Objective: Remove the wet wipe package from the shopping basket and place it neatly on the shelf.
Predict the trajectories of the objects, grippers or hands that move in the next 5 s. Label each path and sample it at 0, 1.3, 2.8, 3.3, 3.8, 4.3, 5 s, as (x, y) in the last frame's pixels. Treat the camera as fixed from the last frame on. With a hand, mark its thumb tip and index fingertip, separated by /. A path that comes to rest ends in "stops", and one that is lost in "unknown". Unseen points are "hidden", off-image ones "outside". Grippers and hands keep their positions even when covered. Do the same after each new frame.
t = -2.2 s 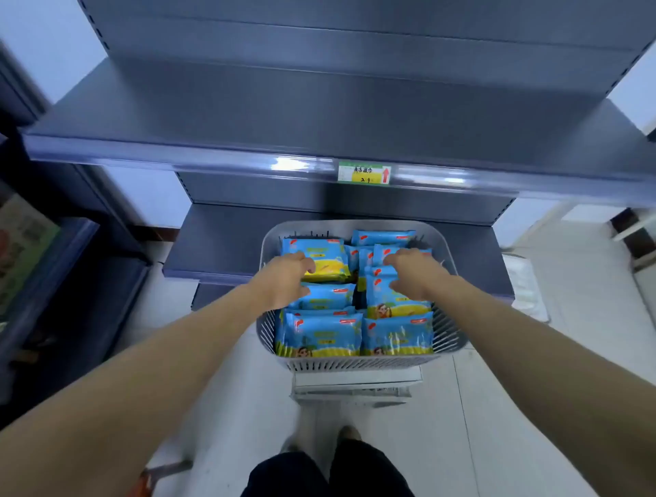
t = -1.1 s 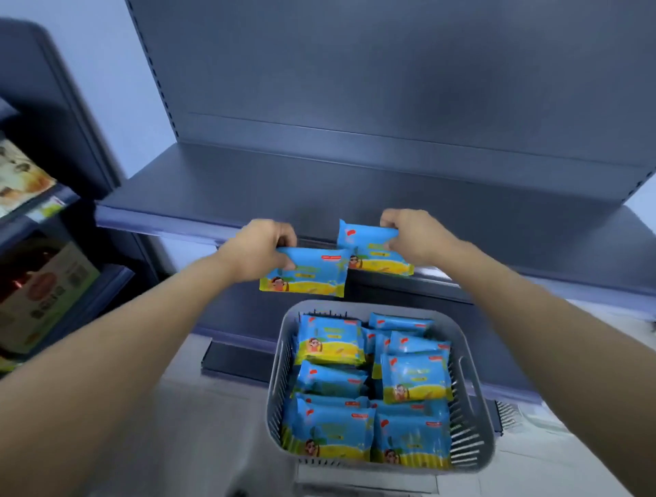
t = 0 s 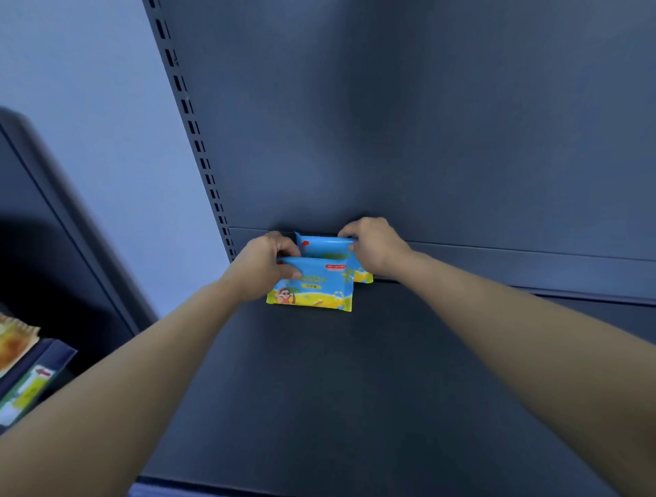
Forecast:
blue and yellow wet wipe pack: outside outside outside outside outside outside (325, 318)
blue and yellow wet wipe pack: outside outside outside outside outside outside (270, 393)
left hand: (296, 276)/(297, 266) (345, 247)/(345, 207) outside outside outside outside (248, 375)/(245, 359)
right hand: (358, 243)/(340, 237) (405, 240)/(403, 207) outside outside outside (625, 463)/(603, 433) (346, 304)/(339, 278)

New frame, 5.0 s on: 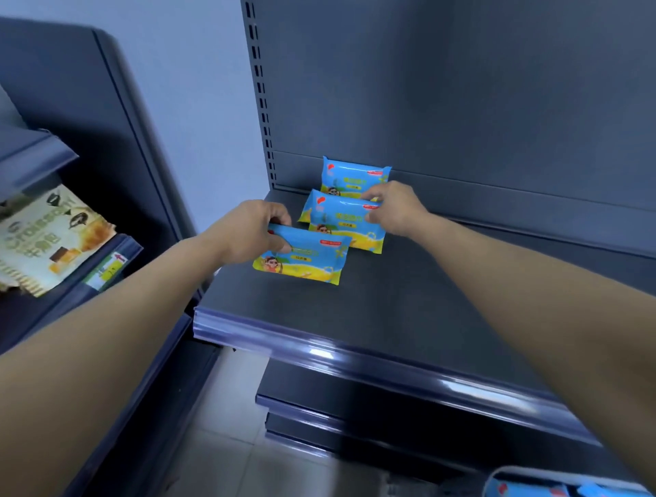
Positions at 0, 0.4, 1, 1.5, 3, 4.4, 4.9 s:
blue and yellow wet wipe pack: (347, 222) (343, 202) stops
blue and yellow wet wipe pack: (302, 255) (324, 232) (324, 213) stops
blue and yellow wet wipe pack: hidden hidden hidden hidden outside (451, 286) (347, 244)
blue and yellow wet wipe pack: hidden hidden hidden hidden outside (420, 356) (308, 276)
left hand: (285, 249)/(284, 236) (312, 222)/(310, 208) (345, 206)/(342, 182) (557, 244)/(584, 177) outside (385, 354)/(390, 350) (298, 273)/(304, 260)
right hand: (366, 216)/(363, 196) (375, 200)/(364, 183) (414, 194)/(400, 172) (651, 223)/outside outside (458, 269)/(446, 246) (348, 238)/(344, 221)

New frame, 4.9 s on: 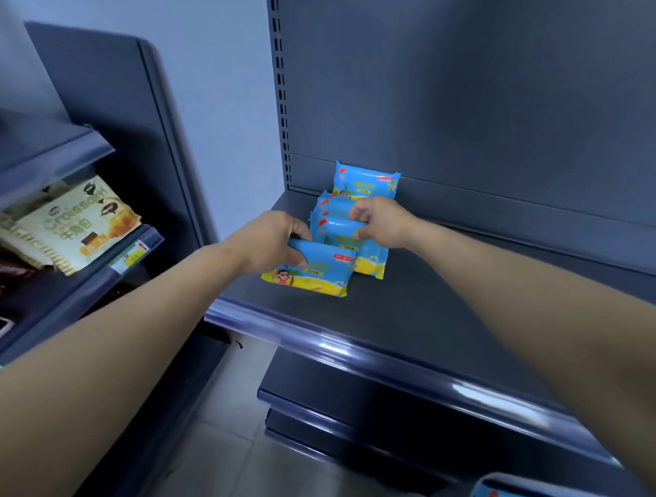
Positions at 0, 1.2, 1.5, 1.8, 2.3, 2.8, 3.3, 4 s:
blue and yellow wet wipe pack: (312, 267) (341, 262) stops
blue and yellow wet wipe pack: outside outside outside outside outside outside outside (449, 288)
blue and yellow wet wipe pack: outside outside outside outside outside outside outside (397, 341)
left hand: (303, 265)/(310, 253) (407, 221)/(417, 168) (606, 308)/outside outside outside outside outside (378, 355)/(370, 338)
right hand: (353, 237)/(350, 221) (460, 223)/(461, 175) outside outside outside outside outside (492, 281)/(473, 261)

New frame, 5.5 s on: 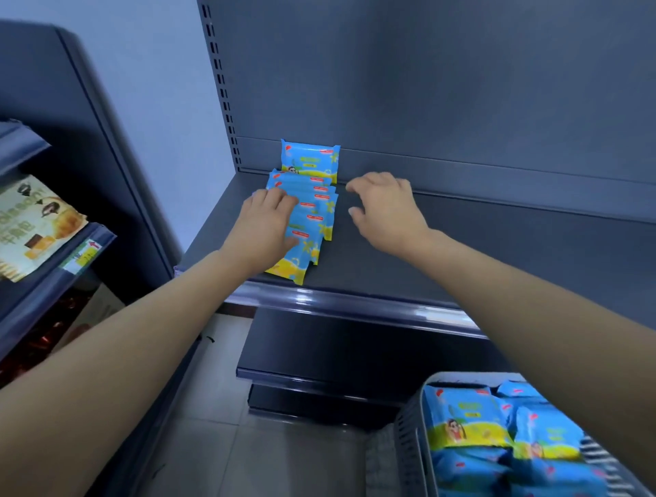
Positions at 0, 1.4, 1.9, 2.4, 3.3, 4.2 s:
blue and yellow wet wipe pack: (548, 433) (548, 433) (542, 433) (569, 448) (424, 193) (381, 176)
blue and yellow wet wipe pack: (466, 418) (466, 418) (472, 428) (510, 453) (398, 222) (375, 194)
left hand: (297, 236)/(293, 197) (485, 427)/(467, 384) (474, 442)/(456, 399) (497, 446)/(495, 426) (379, 223)/(381, 210) (370, 187)/(370, 175)
right hand: (354, 204)/(349, 185) (579, 437)/(562, 404) (578, 436)/(557, 402) (606, 429)/(581, 421) (449, 187)/(438, 179) (401, 169)/(397, 163)

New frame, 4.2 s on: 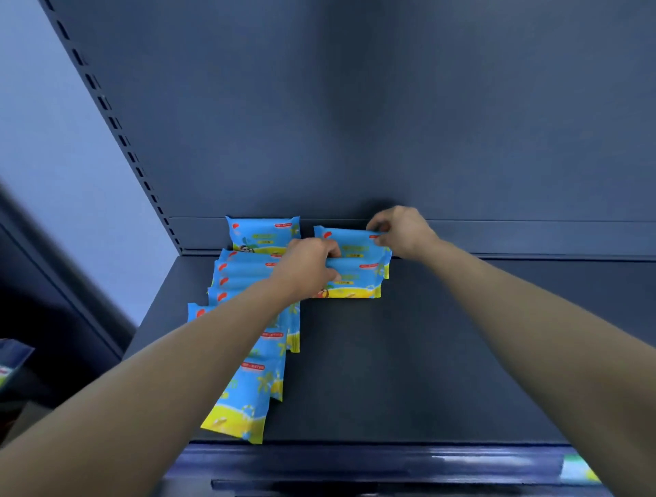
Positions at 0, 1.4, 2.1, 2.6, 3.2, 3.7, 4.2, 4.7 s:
blue and yellow wet wipe pack: (353, 247) hidden (338, 244) stops
blue and yellow wet wipe pack: outside outside outside outside outside outside (502, 347) (350, 282)
blue and yellow wet wipe pack: outside outside outside outside outside outside (451, 442) (355, 338)
left hand: (340, 272)/(337, 255) (364, 267)/(367, 223) outside outside outside outside (419, 444)/(423, 429) (339, 338)/(338, 316)
right hand: (375, 238)/(369, 231) (442, 262)/(449, 212) outside outside outside outside (542, 330)/(508, 309) (366, 277)/(355, 262)

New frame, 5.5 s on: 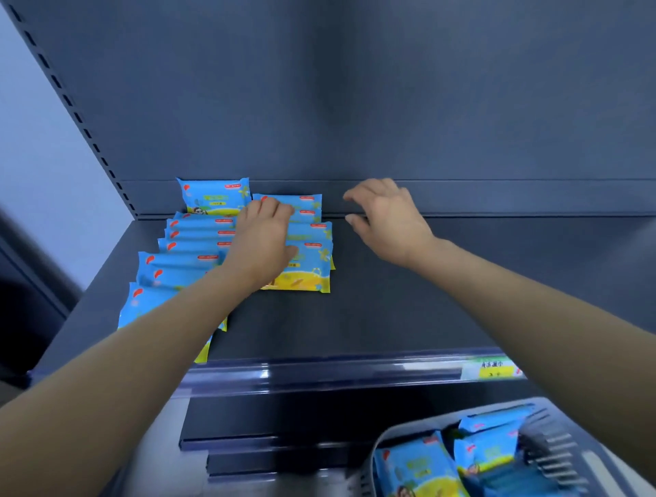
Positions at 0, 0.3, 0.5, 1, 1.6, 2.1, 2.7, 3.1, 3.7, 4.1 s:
blue and yellow wet wipe pack: outside outside outside outside outside outside (366, 326) (298, 272) (304, 291) (304, 291)
blue and yellow wet wipe pack: outside outside outside outside outside outside (275, 354) (273, 307) (295, 290) (348, 334)
left hand: (295, 243)/(289, 208) (356, 255)/(356, 211) (462, 319)/(468, 261) outside outside outside (256, 357)/(244, 339) (265, 306)/(255, 291) (285, 280)/(275, 251) (375, 284)/(369, 244)
right hand: (350, 212)/(346, 193) (408, 226)/(397, 190) (515, 266)/(500, 216) outside/(542, 460) outside (570, 459)/(574, 462) (347, 276)/(336, 269) (307, 245)/(305, 232) (336, 241)/(327, 218) (412, 257)/(402, 210)

